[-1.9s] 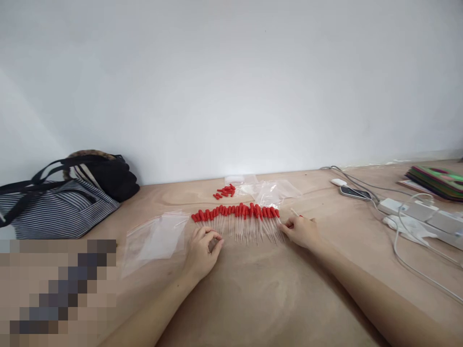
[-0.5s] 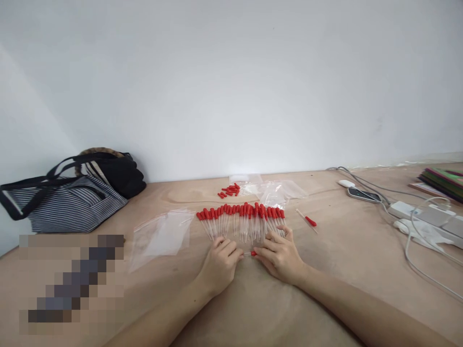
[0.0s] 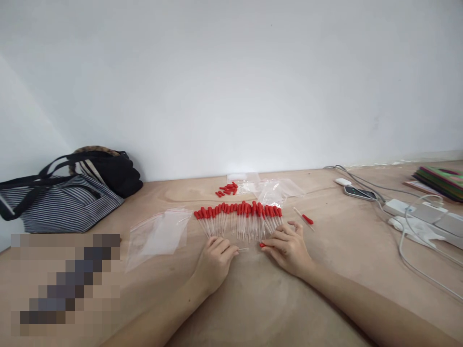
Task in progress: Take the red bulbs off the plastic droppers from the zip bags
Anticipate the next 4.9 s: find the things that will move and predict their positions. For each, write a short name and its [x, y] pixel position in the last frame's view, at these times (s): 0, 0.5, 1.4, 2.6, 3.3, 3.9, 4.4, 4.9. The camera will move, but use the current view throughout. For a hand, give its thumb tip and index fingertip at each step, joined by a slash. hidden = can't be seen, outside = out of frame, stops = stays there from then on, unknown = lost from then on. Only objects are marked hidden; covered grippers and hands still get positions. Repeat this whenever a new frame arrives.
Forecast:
red rubber bulb: [263, 245] [309, 224] [306, 227] [305, 222] [315, 212] stops
clear dropper tube: [240, 250] [240, 244] [254, 239] [290, 215] stops
red rubber bulb: hidden hidden hidden hidden hidden [249, 249] [261, 247] [311, 213]
clear dropper tube: hidden hidden hidden hidden hidden [239, 249] [232, 249] [235, 240]
left hand: [235, 249]/[237, 254] [232, 247]/[239, 246] [243, 251]/[243, 246] [234, 232]/[233, 232] [245, 218]/[240, 219] [235, 251]/[237, 254] [232, 250]/[232, 256] [229, 245]/[234, 245]
right hand: [264, 245]/[263, 247] [302, 219]/[307, 224] [262, 228]/[260, 231] [305, 225]/[309, 230] [304, 207]/[304, 216] [249, 250]/[246, 246] [259, 250]/[259, 254] [308, 211]/[310, 215]

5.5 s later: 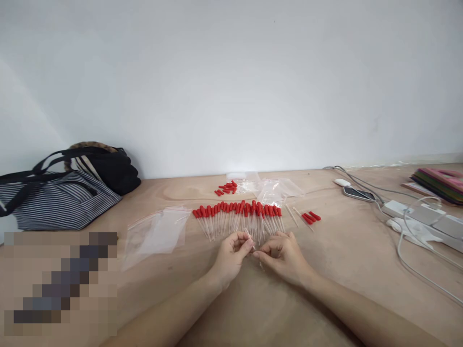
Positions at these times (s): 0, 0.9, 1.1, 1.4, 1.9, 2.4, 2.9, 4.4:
clear dropper tube: [252, 247] [294, 213] stops
red rubber bulb: hidden hidden hidden hidden [252, 245] [251, 257] [262, 247] [326, 225]
clear dropper tube: hidden hidden hidden hidden [240, 249] [240, 255] [234, 251] [253, 260]
left hand: [255, 240]/[251, 243] [242, 220]/[236, 220] [241, 217]/[235, 214] [239, 217]/[236, 219] [237, 247]/[232, 253] [236, 254]/[233, 260] [227, 249]/[228, 257] [253, 242]/[249, 249]
right hand: [255, 253]/[261, 262] [300, 218]/[302, 227] [299, 217]/[301, 225] [294, 217]/[296, 224] [258, 250]/[257, 234] [250, 258]/[250, 259] [260, 248]/[260, 250] [250, 257]/[256, 267]

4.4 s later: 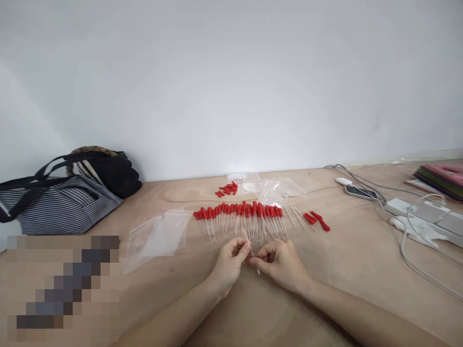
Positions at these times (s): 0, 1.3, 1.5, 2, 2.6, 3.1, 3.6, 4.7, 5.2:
clear dropper tube: [255, 262] [290, 212] [293, 215] [293, 215] [293, 215] [293, 215] [293, 215] [293, 215] hidden
red rubber bulb: hidden hidden hidden hidden [254, 256] [252, 258] [253, 259] [323, 227] [323, 227]
clear dropper tube: hidden hidden hidden hidden [241, 256] [240, 257] [242, 258] [256, 236] [279, 218]
left hand: [255, 243]/[251, 251] [237, 235]/[240, 236] [253, 222]/[251, 223] [257, 215]/[254, 215] [236, 256]/[234, 261] [233, 255]/[235, 263] [228, 254]/[233, 264] [246, 241]/[246, 242] [245, 248]/[242, 248]
right hand: [252, 259]/[258, 269] [291, 217]/[295, 225] [283, 222]/[288, 231] [283, 223]/[288, 232] [250, 261]/[248, 250] [253, 260]/[251, 260] [259, 258]/[254, 259] [267, 237]/[265, 237] [278, 217]/[285, 227]

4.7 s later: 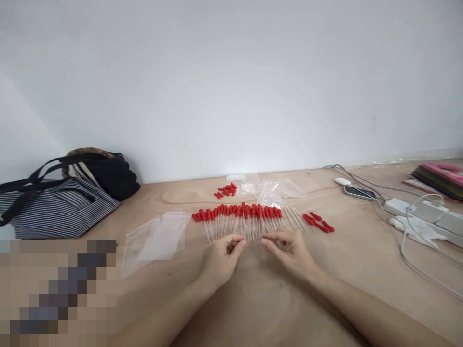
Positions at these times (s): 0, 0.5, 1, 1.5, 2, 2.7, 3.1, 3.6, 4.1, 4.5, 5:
clear dropper tube: [255, 239] [278, 220] [289, 215] [288, 217] [288, 217] [288, 217] [288, 217] hidden hidden hidden hidden
red rubber bulb: hidden hidden hidden hidden hidden [251, 256] [252, 257] [285, 221] [313, 217] [311, 227] [311, 227]
clear dropper tube: hidden hidden hidden hidden hidden [241, 256] [241, 257] [238, 253] [239, 251] [247, 248] [288, 214]
left hand: [244, 244]/[245, 244] [244, 251]/[241, 251] [226, 246]/[225, 251] [240, 236]/[240, 236] [263, 219]/[259, 224] [237, 255]/[237, 260] [235, 254]/[235, 262] [230, 250]/[230, 257] [231, 250]/[236, 253] [246, 251]/[246, 248] [216, 239]/[216, 242]
right hand: [266, 239]/[264, 239] [276, 218]/[283, 228] [288, 210]/[294, 216] [287, 213]/[290, 220] [284, 224]/[286, 230] [251, 258]/[249, 256] [254, 256]/[255, 260] [284, 223]/[283, 223] [301, 215]/[302, 219] [249, 247]/[248, 250] [288, 208]/[296, 215]

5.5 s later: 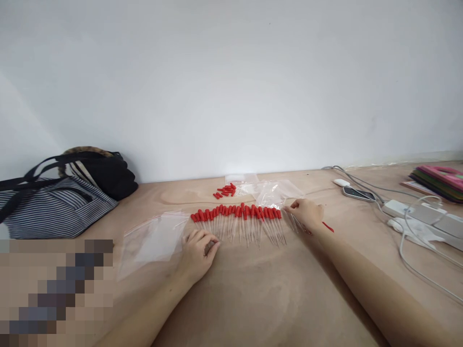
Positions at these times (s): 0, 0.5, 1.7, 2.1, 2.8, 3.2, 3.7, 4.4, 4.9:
red rubber bulb: hidden [262, 215] [252, 236] [256, 257] [261, 264] [279, 242] [320, 220] [320, 224] [320, 224]
clear dropper tube: hidden [262, 232] [238, 244] [244, 258] [247, 265] [240, 255] [244, 256] [241, 247] [291, 212]
left hand: [216, 243]/[217, 245] [217, 243]/[218, 246] [229, 249]/[237, 246] [235, 257]/[240, 259] [236, 261]/[237, 269] [229, 256]/[233, 260] [231, 254]/[238, 257] [237, 254]/[238, 243] [226, 244]/[226, 241]
right hand: [285, 206]/[290, 212] [262, 223]/[266, 228] [256, 247]/[257, 233] [256, 254]/[257, 254] [266, 259]/[268, 267] [282, 240]/[281, 243] [318, 217]/[323, 221] [242, 246]/[241, 253] [288, 208]/[293, 215]

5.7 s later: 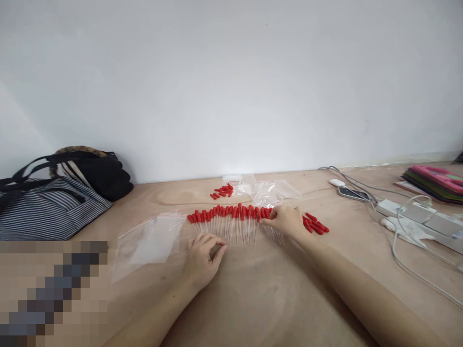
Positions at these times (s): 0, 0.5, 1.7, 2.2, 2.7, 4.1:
red rubber bulb: hidden [261, 216] [254, 263] [305, 218] [317, 219] hidden
clear dropper tube: hidden [261, 233] [242, 263] [237, 251] [238, 250] [287, 216]
left hand: [222, 246]/[224, 249] [223, 247]/[225, 250] [233, 261]/[233, 269] [224, 252]/[230, 256] [224, 250]/[232, 251] [231, 254]/[235, 256]
right hand: [266, 217]/[274, 221] [260, 221]/[265, 228] [254, 261]/[256, 265] [296, 219]/[296, 221] [301, 216]/[301, 219] [285, 210]/[290, 214]

